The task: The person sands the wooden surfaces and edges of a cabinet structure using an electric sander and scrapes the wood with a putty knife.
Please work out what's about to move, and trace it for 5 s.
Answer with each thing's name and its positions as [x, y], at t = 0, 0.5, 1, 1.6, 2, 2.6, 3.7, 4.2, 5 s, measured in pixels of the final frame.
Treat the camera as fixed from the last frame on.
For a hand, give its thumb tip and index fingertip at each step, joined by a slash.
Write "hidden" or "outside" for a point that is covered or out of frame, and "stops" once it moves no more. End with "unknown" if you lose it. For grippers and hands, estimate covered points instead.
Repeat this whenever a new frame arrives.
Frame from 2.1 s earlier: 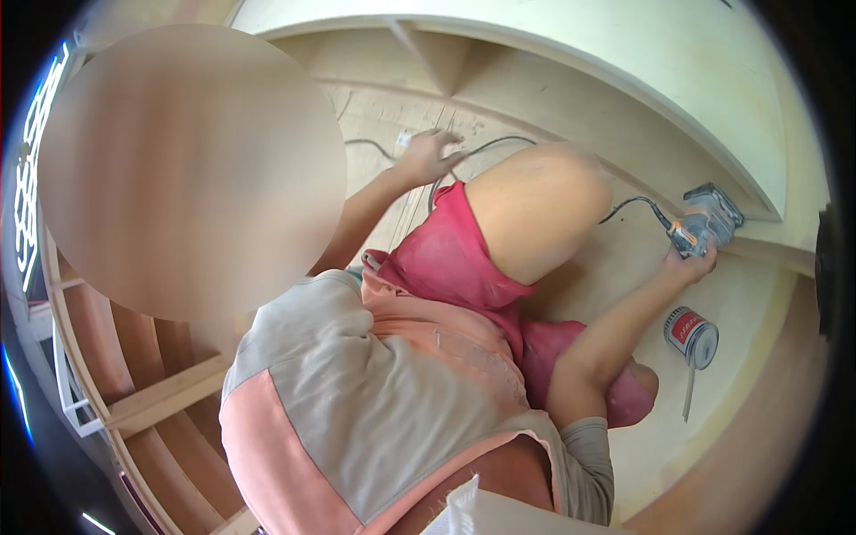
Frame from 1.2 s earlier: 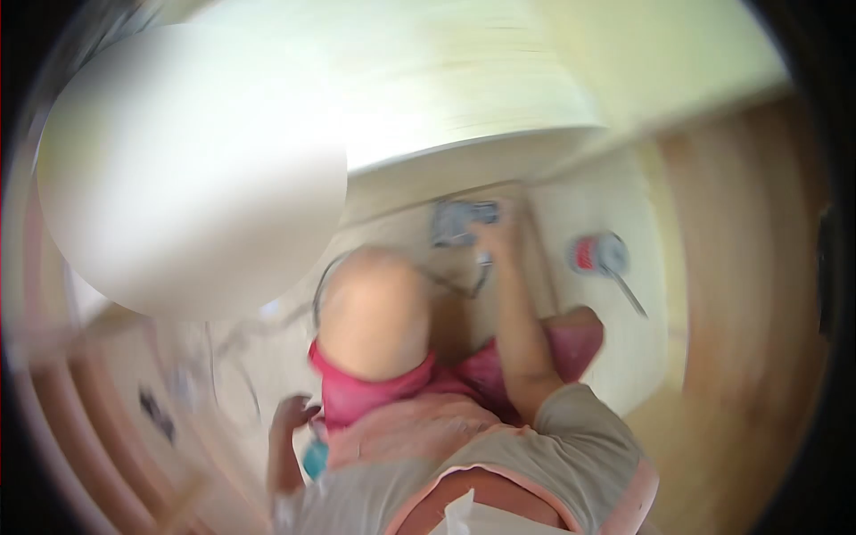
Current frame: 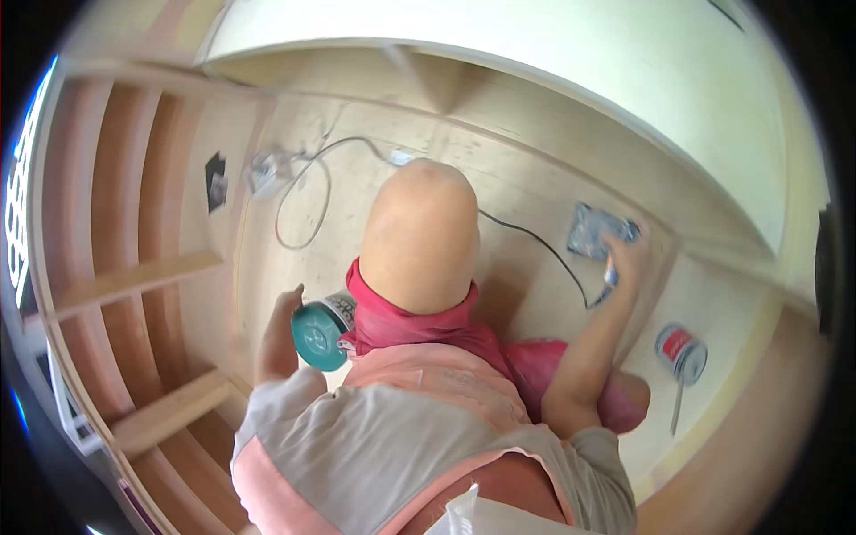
blue-grey corded electric sander: [601, 235] [583, 222] [585, 206] [570, 194] [575, 201] [601, 221] [615, 207] [598, 216] [593, 218]
wide metal putty knife: [218, 189] [218, 189] [222, 196] [217, 190] [225, 134] [542, 278] [705, 290] [718, 239] [694, 223]
left hand: [305, 282]/[300, 302] [276, 227]/[271, 235] [233, 204]/[238, 196] [221, 209]/[214, 206] [205, 174]/[194, 170] [584, 270]/[571, 256] [588, 227]/[585, 224] [566, 232]/[563, 227] [561, 239]/[550, 237]
right hand: [607, 235]/[634, 218] [593, 223]/[621, 200] [593, 204]/[621, 193] [576, 189]/[611, 182] [581, 198]/[618, 195] [604, 228]/[627, 245] [708, 317]/[721, 311] [728, 258]/[728, 250] [712, 234]/[698, 238]

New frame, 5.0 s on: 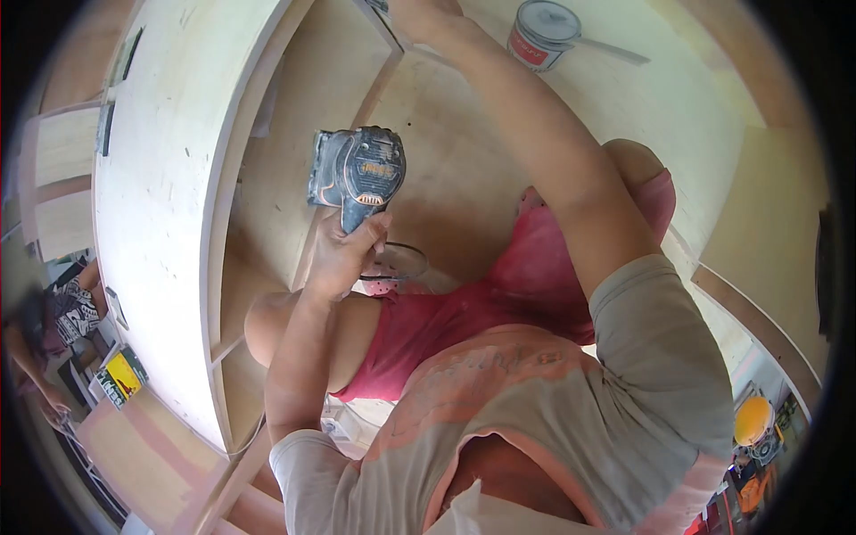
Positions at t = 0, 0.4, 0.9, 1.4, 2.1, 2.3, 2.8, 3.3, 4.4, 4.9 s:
blue-grey corded electric sander: [358, 170] [357, 166] [354, 163] [352, 160] [396, 106] [400, 105] [388, 106] [391, 85] [385, 84] [382, 74]
wide metal putty knife: [379, 7] [389, 17] [405, 44] [433, 113] [510, 163] stops
left hand: [384, 216]/[383, 228] [382, 208]/[382, 220] [381, 205]/[380, 213] [379, 197]/[376, 209] [323, 107]/[302, 72] [227, 112]/[209, 66] [239, 104]/[223, 54] [264, 54]/[228, 16] stops
right hand: outside [402, 1]/[417, 19] [435, 54]/[428, 45] [452, 117]/[457, 111] [412, 106]/[426, 92] [415, 100]/[420, 96] [407, 106]/[423, 100] [406, 83]/[422, 76] [396, 84]/[413, 73] [396, 72]/[414, 61]

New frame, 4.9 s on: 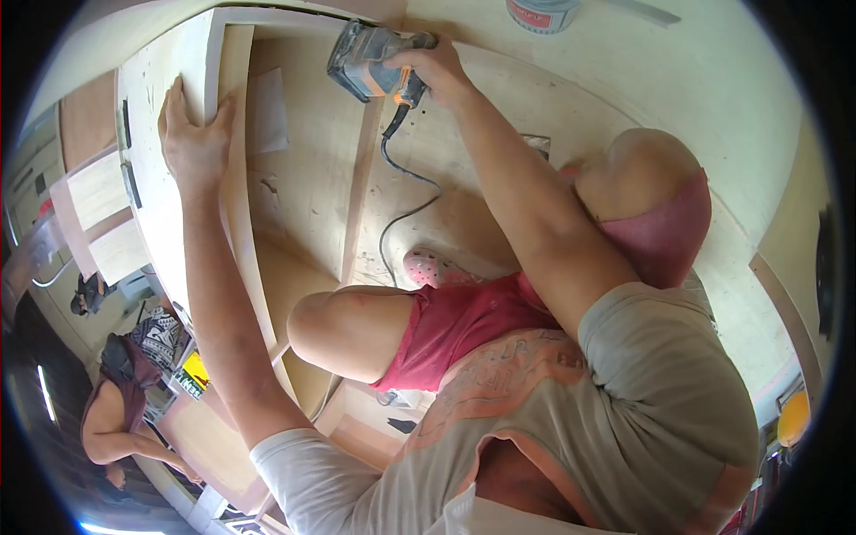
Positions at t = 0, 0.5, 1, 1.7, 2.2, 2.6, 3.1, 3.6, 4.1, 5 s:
blue-grey corded electric sander: [376, 63] [363, 59] [354, 58] [336, 54] [329, 51] [283, 49] [395, 88] [395, 69] [388, 64] [369, 59]
left hand: [228, 93]/[179, 78] [228, 93]/[179, 80] [226, 93]/[177, 79] [214, 83]/[178, 86] [200, 83]/[177, 86] [194, 86]/[181, 85] [190, 92]/[178, 86] stops
right hand: [388, 60]/[410, 39] [378, 56]/[394, 37] [370, 58]/[402, 33] [346, 57]/[402, 16] [341, 58]/[393, 14] [295, 48]/outside [402, 87]/[440, 64] [407, 67]/[421, 60] [403, 62]/[422, 47] [382, 63]/[412, 34]

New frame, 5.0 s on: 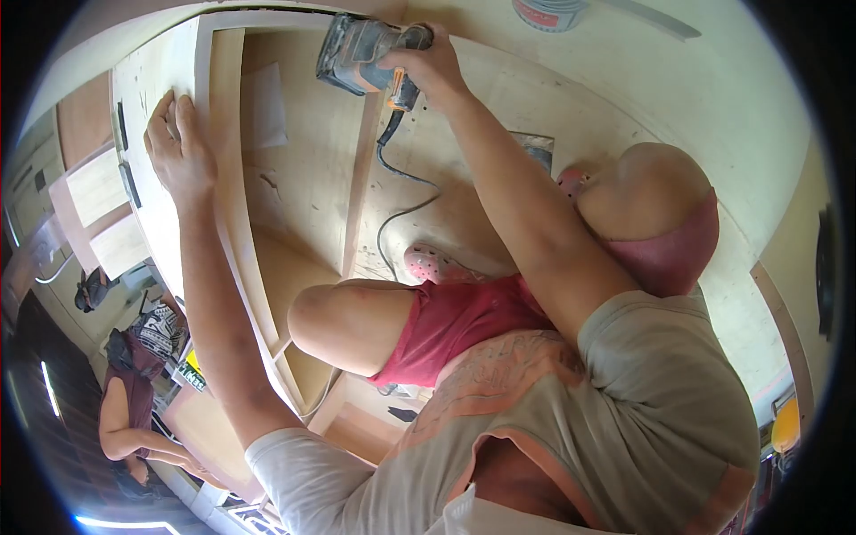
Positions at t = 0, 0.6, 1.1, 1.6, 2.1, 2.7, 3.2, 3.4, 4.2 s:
blue-grey corded electric sander: [368, 56] [344, 51] [321, 49] [330, 72] [307, 72] [301, 59] [267, 64] [248, 66] [375, 84]
left hand: [181, 100]/[169, 93] [183, 96]/[170, 92] [182, 96]/[169, 91] [324, 108]/[387, 102] [314, 69]/[348, 44] [317, 52]/[343, 33] [280, 55]/[307, 26] [258, 58]/[292, 24] [374, 85]/[397, 71]
right hand: [382, 62]/[413, 30] [360, 63]/[396, 16] [338, 53]/[380, 1] [361, 102]/[358, 32] [348, 88]/[331, 26] [352, 75]/[338, 16] [318, 63]/[295, 6] [299, 58]/[271, 6] [401, 113]/[409, 66]

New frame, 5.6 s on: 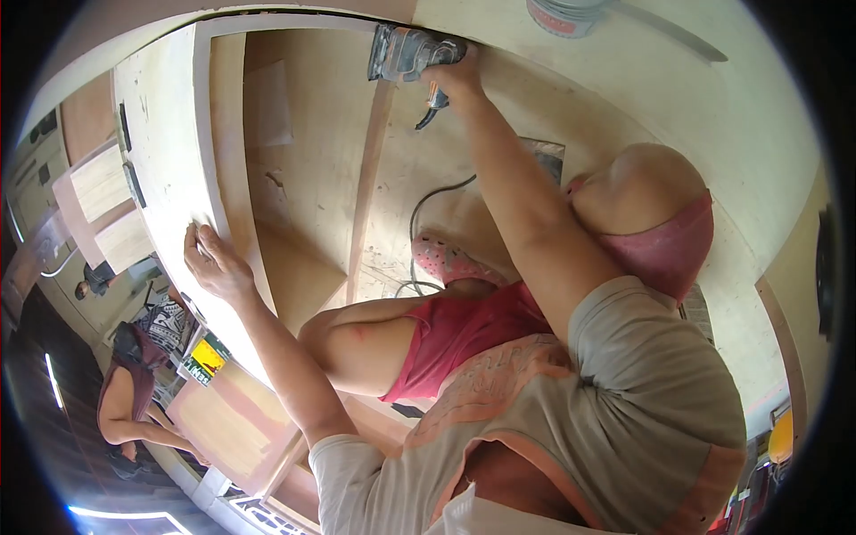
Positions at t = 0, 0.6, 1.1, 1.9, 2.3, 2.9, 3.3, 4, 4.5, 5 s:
blue-grey corded electric sander: [413, 56] [405, 75] [412, 59] [409, 64] [413, 58] [408, 65] [394, 105] [402, 78] [390, 125] [404, 77]
right hand: [419, 76]/[453, 48] [414, 99]/[436, 62] [418, 73]/[438, 46] [419, 81]/[436, 55] [420, 73]/[436, 47] [409, 83]/[442, 56] [404, 127]/[430, 91] [412, 92]/[432, 68] [400, 144]/[422, 113] [411, 90]/[437, 63]

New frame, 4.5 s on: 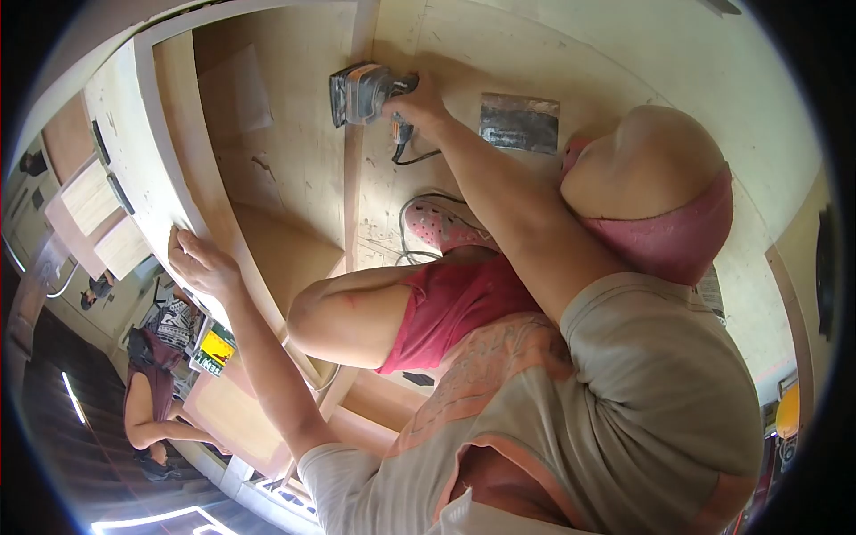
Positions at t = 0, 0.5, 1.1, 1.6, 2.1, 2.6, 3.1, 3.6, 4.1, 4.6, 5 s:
blue-grey corded electric sander: [369, 95] [378, 44] [372, 36] [380, 20] [378, 26] [365, 78] [380, 30] [375, 39] [374, 51] [377, 29] [370, 73]
left hand: [181, 231]/[175, 230] [180, 231]/[174, 230] [181, 231]/[175, 229] [181, 230]/[174, 227] [184, 228]/[175, 225] [342, 176]/[308, 155] [406, 73]/[413, 96] [403, 126]/[393, 133] [170, 261]/[156, 270] [169, 258]/[172, 260] [176, 262]/[175, 255]
right hand: [380, 114]/[402, 79] [387, 56]/[413, 26] [393, 19]/[394, 34] [382, 12]/[434, 4] [395, 23]/[406, 4] [380, 107]/[390, 66] [392, 29]/[419, 13] [387, 32]/[396, 34] [388, 42]/[398, 45] [391, 20]/[396, 29] [383, 66]/[406, 55]

